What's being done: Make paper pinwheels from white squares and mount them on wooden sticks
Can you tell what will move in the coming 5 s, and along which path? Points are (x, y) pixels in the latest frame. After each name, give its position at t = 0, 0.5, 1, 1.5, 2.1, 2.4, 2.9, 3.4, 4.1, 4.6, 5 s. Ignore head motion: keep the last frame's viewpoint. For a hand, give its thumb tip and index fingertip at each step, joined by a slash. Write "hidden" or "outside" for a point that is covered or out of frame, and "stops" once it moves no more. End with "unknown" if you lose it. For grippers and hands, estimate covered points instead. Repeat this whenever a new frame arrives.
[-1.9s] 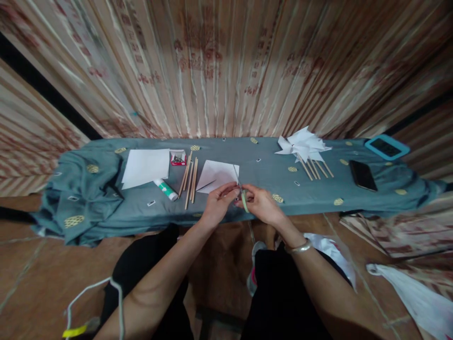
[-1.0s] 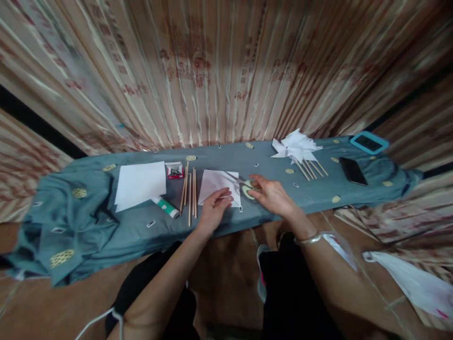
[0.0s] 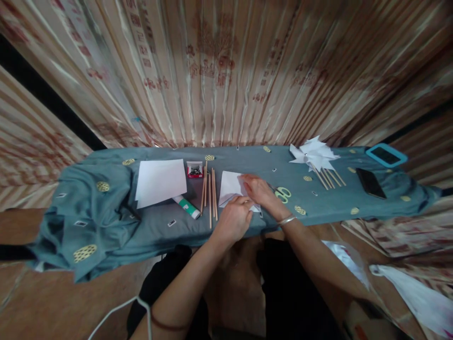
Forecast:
left hand: (251, 211)/(256, 207) (243, 206)/(246, 197) (245, 204)/(249, 195) (244, 205)/(248, 196) (242, 205)/(242, 195) (241, 206)/(241, 196) (241, 209)/(241, 198) (243, 210)/(242, 197) (244, 190)/(244, 187) (243, 195)/(246, 195) (245, 201)/(240, 178)
right hand: (246, 184)/(238, 179) (261, 185)/(255, 186) (252, 192)/(244, 186) (259, 186)/(251, 178) (251, 195)/(243, 189) (249, 193)/(240, 187) (236, 185)/(227, 179) (234, 179)/(225, 172) (248, 188)/(243, 190) (241, 188)/(237, 192) (235, 170)/(235, 173)

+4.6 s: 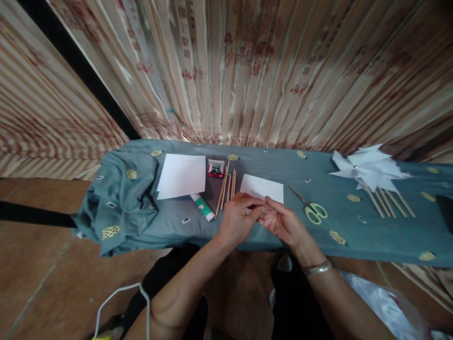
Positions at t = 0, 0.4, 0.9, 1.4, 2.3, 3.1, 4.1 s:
green and white glue stick: (203, 206) (203, 206) (203, 206) (215, 208) (284, 210) (286, 187) (272, 190)
white glue stick cap: (195, 196) (195, 196) (195, 196) (206, 198) (268, 211) (271, 222) hidden
left hand: (264, 207)/(268, 207) (266, 215)/(264, 186) (279, 248)/(282, 250) (282, 258)/(286, 259) (275, 218)/(270, 209) (270, 227)/(274, 221) (275, 231)/(279, 223)
right hand: (264, 198)/(258, 201) (260, 175)/(258, 178) (215, 189)/(217, 190) (215, 217)/(214, 211) (291, 211)/(284, 206) (277, 187)/(277, 189) (265, 195)/(264, 190)

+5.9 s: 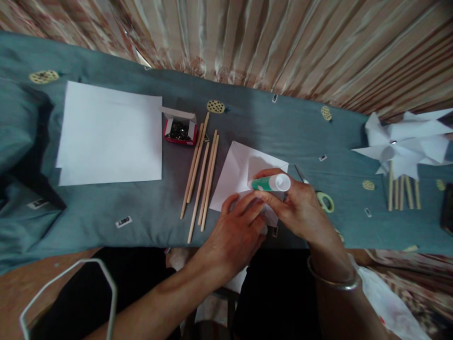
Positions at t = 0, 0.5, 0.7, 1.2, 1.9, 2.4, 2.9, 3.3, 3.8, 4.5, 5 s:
white paper square with diagonal cuts: (248, 181) (248, 181) (248, 181) (255, 184) (255, 184) (255, 184) (255, 184) (251, 191) (254, 193) (256, 187) (255, 186)
green and white glue stick: (269, 183) (270, 180) (283, 174) (333, 177) (282, 210) (234, 211) (166, 180) (181, 180) (165, 182) stops
white glue stick cap: hidden hidden (263, 229) (258, 211) (242, 220) (205, 221) (140, 190) stops
left hand: (266, 233)/(266, 219) (266, 233)/(267, 219) (264, 233)/(263, 223) (266, 221)/(267, 204) (261, 237)/(249, 208) (224, 238)/(217, 209) (163, 196)/(160, 179) (198, 213)/(200, 186) (245, 231)/(253, 218) (246, 214)/(245, 213) (246, 215)/(244, 219)
right hand: (258, 191)/(256, 182) (257, 188)/(257, 178) (265, 181)/(266, 178) (340, 174)/(319, 173) (288, 221)/(280, 206) (244, 230)/(234, 213) (272, 210)/(266, 192) (279, 228)/(268, 205) (287, 219)/(279, 198) (262, 213)/(261, 202) (259, 218)/(253, 205)

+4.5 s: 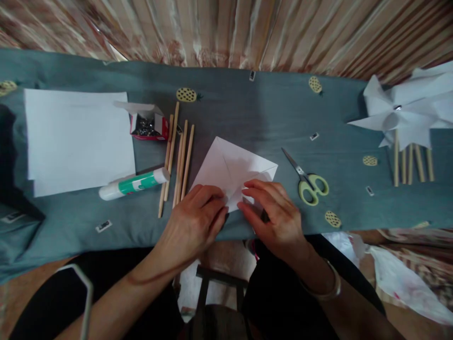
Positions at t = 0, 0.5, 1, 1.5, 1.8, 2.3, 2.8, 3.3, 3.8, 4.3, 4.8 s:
white paper square with diagonal cuts: (234, 178) (234, 177) (234, 178) (234, 179) (232, 179) (243, 189) (245, 188) (243, 185) stops
left hand: (226, 208)/(226, 206) (226, 208)/(226, 212) (225, 209)/(231, 201) (229, 211)/(235, 200) (232, 216)/(233, 202) (227, 213)/(236, 203) (244, 228)/(250, 213) (240, 227)/(243, 222) (238, 232)/(252, 215) (240, 229)/(246, 217) (239, 229)/(246, 218)
right hand: (244, 204)/(241, 193) (242, 210)/(233, 197) (241, 212)/(232, 200) (243, 204)/(227, 190) (248, 199)/(231, 190) (282, 184)/(277, 168) (286, 209)/(279, 190) (273, 221)/(259, 211) (255, 205)/(247, 200) (250, 200)/(246, 197) (249, 201)/(244, 199)

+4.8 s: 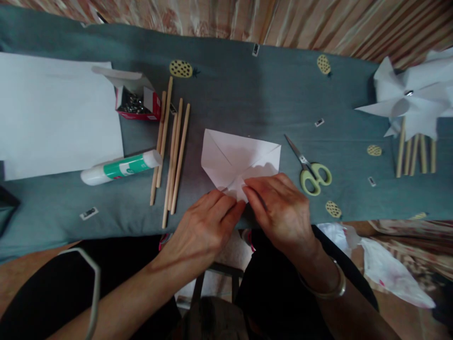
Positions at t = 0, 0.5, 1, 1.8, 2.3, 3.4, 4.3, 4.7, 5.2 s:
right hand: (248, 189)/(242, 187) (247, 192)/(236, 181) (243, 193)/(232, 181) (275, 158)/(279, 151) (266, 160)/(277, 154) (255, 182)/(246, 176) (253, 185)/(243, 176) (246, 178)/(244, 175) (239, 173)/(262, 142)

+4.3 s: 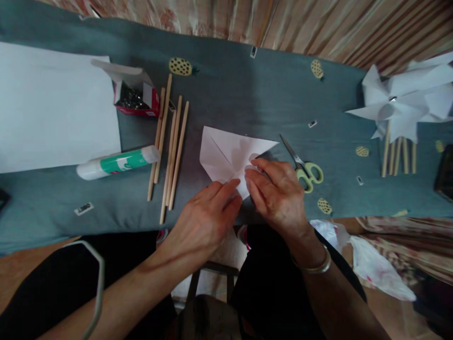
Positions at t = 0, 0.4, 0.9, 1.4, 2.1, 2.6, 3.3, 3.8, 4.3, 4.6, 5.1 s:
white paper square with diagonal cuts: (235, 165) (235, 165) (234, 166) (234, 167) (234, 170) (238, 170) (236, 176) (236, 173) (235, 173) stops
left hand: (237, 206)/(239, 201) (237, 208)/(239, 202) (237, 207)/(240, 205) (238, 206)/(239, 205) (234, 208)/(239, 202) (217, 204)/(228, 193) (212, 196)/(227, 182) (230, 202)/(246, 190) (231, 199)/(246, 191) (230, 201)/(246, 193) (228, 198)/(242, 190)
right hand: (249, 182)/(240, 173) (243, 175)/(241, 173) (237, 170)/(259, 141) (232, 169)/(258, 126) (260, 155)/(260, 136) (273, 155)/(272, 146) (272, 181)/(272, 171) (251, 152)/(256, 135) (255, 144)/(255, 142) (256, 165)/(247, 163) (254, 172)/(241, 170)

